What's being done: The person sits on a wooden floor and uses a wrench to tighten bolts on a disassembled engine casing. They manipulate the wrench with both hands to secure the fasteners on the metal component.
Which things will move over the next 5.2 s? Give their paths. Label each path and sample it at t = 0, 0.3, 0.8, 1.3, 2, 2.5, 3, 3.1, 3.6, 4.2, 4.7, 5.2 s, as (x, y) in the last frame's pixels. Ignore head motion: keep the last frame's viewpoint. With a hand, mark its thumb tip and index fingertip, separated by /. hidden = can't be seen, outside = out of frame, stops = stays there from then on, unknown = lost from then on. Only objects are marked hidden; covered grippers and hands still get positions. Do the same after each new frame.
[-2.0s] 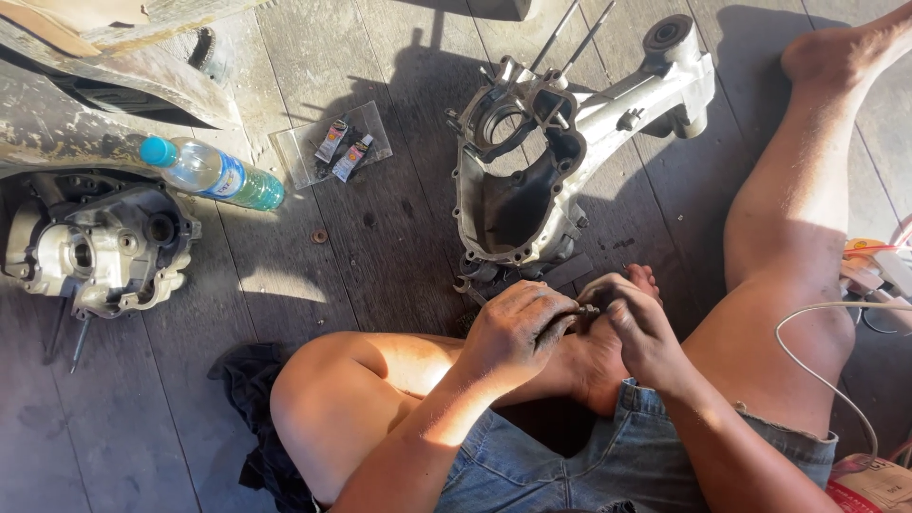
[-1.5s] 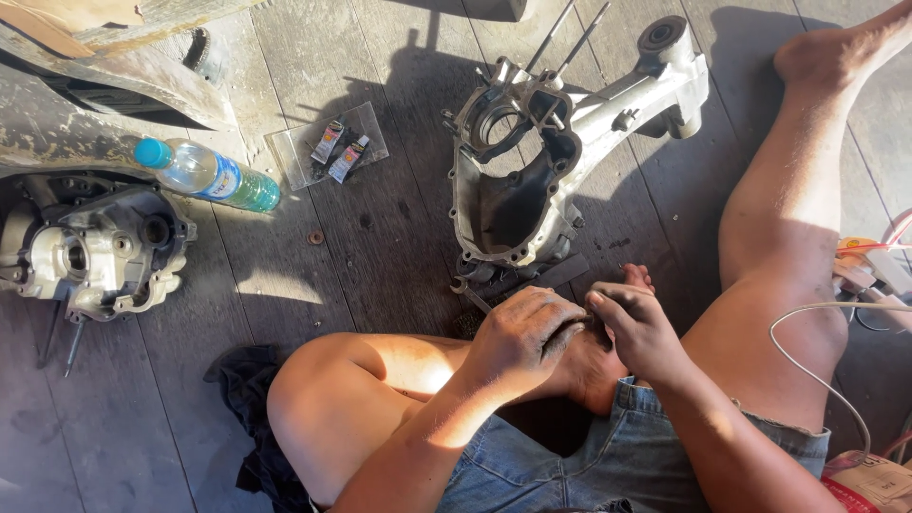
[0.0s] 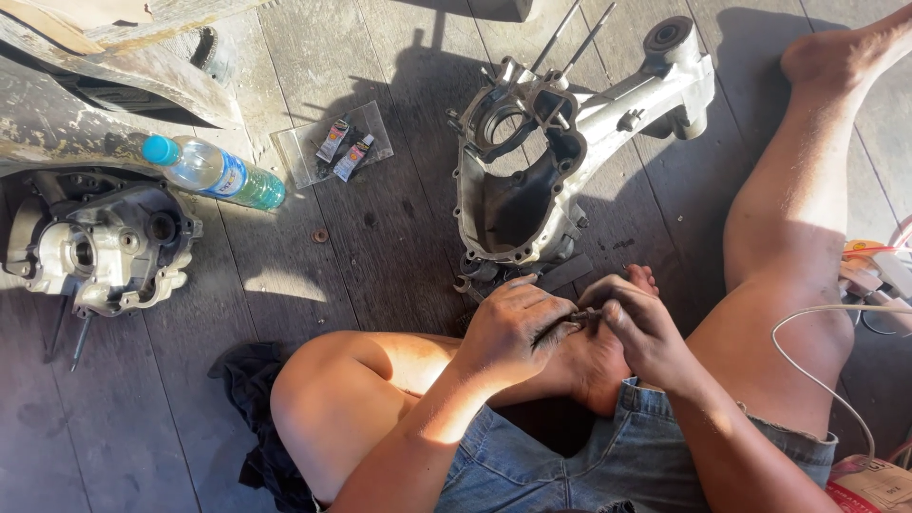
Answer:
right hand: (603, 303)/(581, 321) (593, 291)/(591, 337) (596, 306)/(590, 335) (614, 313)/(588, 328) (608, 312)/(584, 331) (604, 308)/(591, 324) (597, 311)/(592, 333) (601, 297)/(601, 348) (601, 315)/(584, 319) (611, 302)/(586, 329) (594, 308)/(591, 333) (606, 300)/(591, 335)

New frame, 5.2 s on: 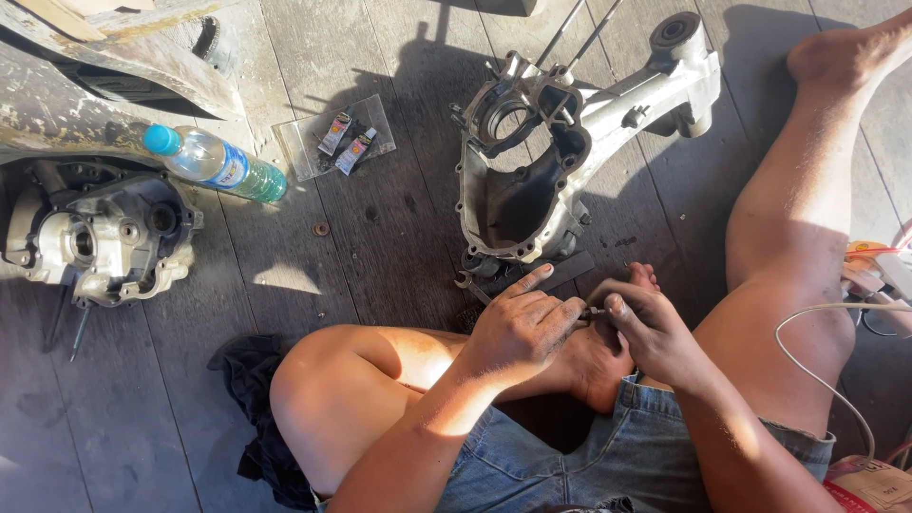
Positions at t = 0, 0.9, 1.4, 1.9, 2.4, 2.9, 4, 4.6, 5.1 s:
small metal bolt with nut: (593, 312) (589, 312) (594, 309) (589, 310) (589, 311) (590, 306) (589, 304) (595, 323) (598, 346)
left hand: (572, 311)/(577, 306) (571, 310)/(579, 303) (580, 313)/(577, 304) (581, 317)/(582, 298) (580, 316)/(579, 302) (575, 311)/(580, 295) (560, 305)/(574, 304) (580, 320)/(576, 317) (584, 353)/(580, 341)
right hand: (610, 293)/(593, 329) (598, 312)/(589, 327) (624, 293)/(602, 326) (611, 306)/(602, 326) (604, 304)/(592, 316) (607, 303)/(602, 314) (590, 313)/(593, 312) (600, 327)/(601, 318) (604, 349)/(615, 330)

